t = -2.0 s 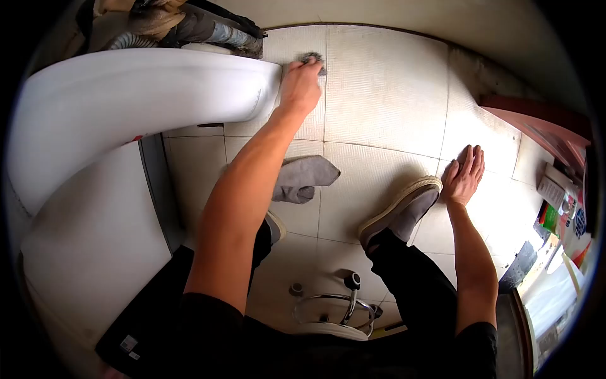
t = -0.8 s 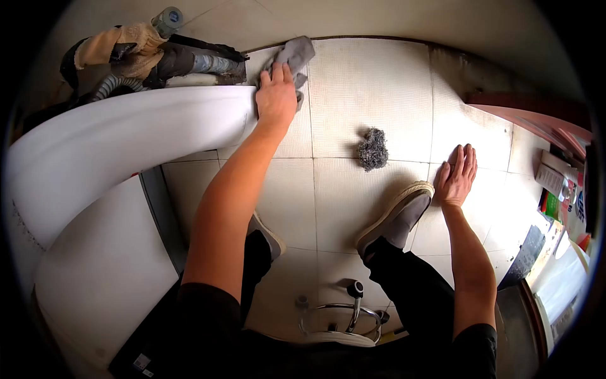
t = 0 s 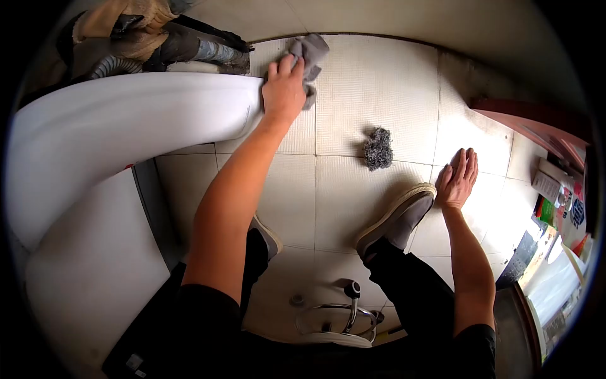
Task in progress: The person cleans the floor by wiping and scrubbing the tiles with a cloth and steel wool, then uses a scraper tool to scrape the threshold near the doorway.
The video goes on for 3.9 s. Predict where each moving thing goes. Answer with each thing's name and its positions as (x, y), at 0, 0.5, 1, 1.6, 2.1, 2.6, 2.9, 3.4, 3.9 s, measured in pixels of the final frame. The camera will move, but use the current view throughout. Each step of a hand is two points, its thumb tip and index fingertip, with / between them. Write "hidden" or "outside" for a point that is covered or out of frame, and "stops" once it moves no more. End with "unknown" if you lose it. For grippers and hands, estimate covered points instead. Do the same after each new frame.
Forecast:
gray cloth: (306, 64) (270, 186) (299, 96) (296, 72) (471, 112) (309, 43) (490, 130) (299, 62) (510, 137)
left hand: (296, 80)/(301, 61) (262, 194)/(269, 184) (304, 97)/(308, 87) (284, 67)/(272, 58) (466, 99)/(466, 91) (311, 55)/(304, 46) (485, 113)/(480, 100) (297, 66)/(293, 55) (469, 122)/(470, 116)

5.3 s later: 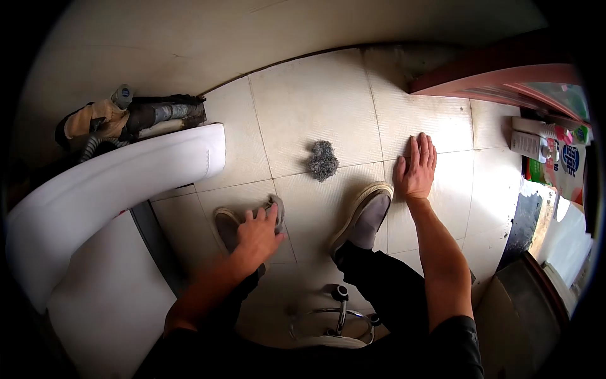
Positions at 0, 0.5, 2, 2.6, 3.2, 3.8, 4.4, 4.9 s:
steel wool scrubber: (323, 160) (316, 150) (282, 163) (278, 166) (283, 148) (267, 92) (294, 96) (311, 133)
left hand: (279, 235)/(273, 210) (322, 169)/(324, 153) (285, 175)/(286, 159) (277, 167)/(281, 157) (280, 153)/(284, 145) (266, 97)/(265, 89) (290, 101)/(294, 96) (306, 140)/(312, 132)

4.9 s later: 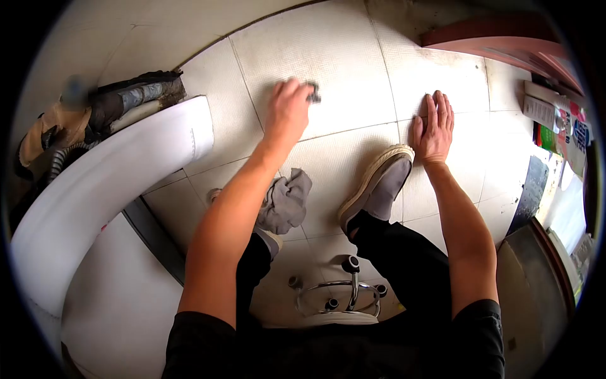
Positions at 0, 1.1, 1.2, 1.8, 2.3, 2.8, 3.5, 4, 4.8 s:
steel wool scrubber: (310, 92) (348, 129) (385, 120) (398, 117) (368, 87) (323, 135) (313, 132) (312, 144) (283, 50)
left hand: (304, 101)/(311, 91) (342, 135)/(350, 128) (375, 124)/(382, 122) (392, 118)/(398, 117) (362, 90)/(369, 87) (316, 139)/(324, 134) (303, 138)/(315, 129) (311, 137)/(319, 131) (278, 57)/(281, 46)

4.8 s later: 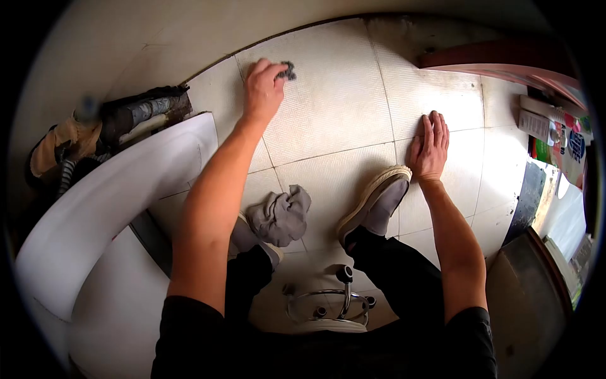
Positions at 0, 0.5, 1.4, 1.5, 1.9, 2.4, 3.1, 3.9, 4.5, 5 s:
steel wool scrubber: (286, 71) (304, 73) (312, 131) (305, 68) (318, 133) (323, 119) (296, 53) (249, 81) (237, 65) (252, 85)
left hand: (281, 78)/(285, 68) (301, 80)/(306, 69) (304, 134)/(313, 129) (302, 74)/(305, 66) (316, 137)/(320, 130) (315, 122)/(325, 116) (297, 64)/(300, 54) (247, 90)/(250, 77) (237, 72)/(237, 59) (250, 94)/(252, 82)

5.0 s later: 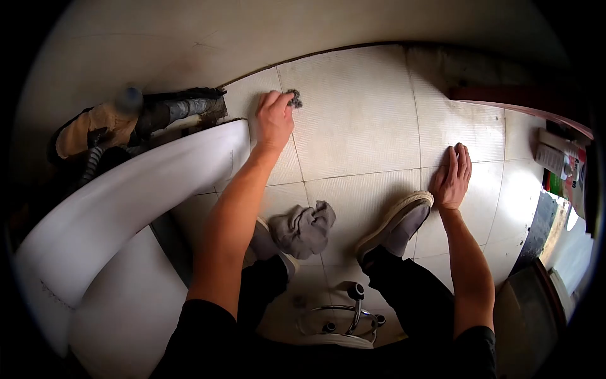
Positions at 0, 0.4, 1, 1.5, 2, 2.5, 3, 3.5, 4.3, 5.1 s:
steel wool scrubber: (292, 99) (297, 125) (290, 101) (290, 94) (287, 88) (284, 88) (283, 85) (286, 93) (286, 105) (286, 94)
left hand: (288, 107)/(292, 96) (293, 131)/(297, 122) (284, 108)/(290, 99) (284, 101)/(289, 92) (280, 93)/(287, 81) (283, 96)/(281, 81) (279, 90)/(281, 77) (282, 100)/(283, 86) (283, 112)/(284, 99) (279, 97)/(280, 89)

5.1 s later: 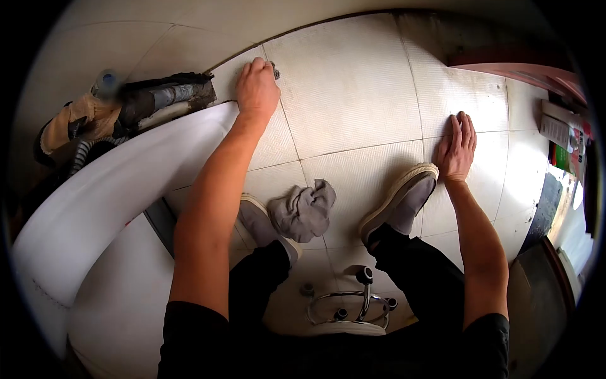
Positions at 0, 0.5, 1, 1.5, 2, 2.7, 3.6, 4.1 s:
steel wool scrubber: (274, 71) (273, 64) (279, 92) (284, 105) (300, 152) (292, 118) (296, 129) (296, 102)
left hand: (267, 75)/(268, 67) (268, 67)/(267, 57) (271, 97)/(272, 84) (276, 112)/(279, 97) (294, 158)/(296, 143) (285, 126)/(288, 111) (287, 131)/(290, 116) (289, 107)/(292, 93)

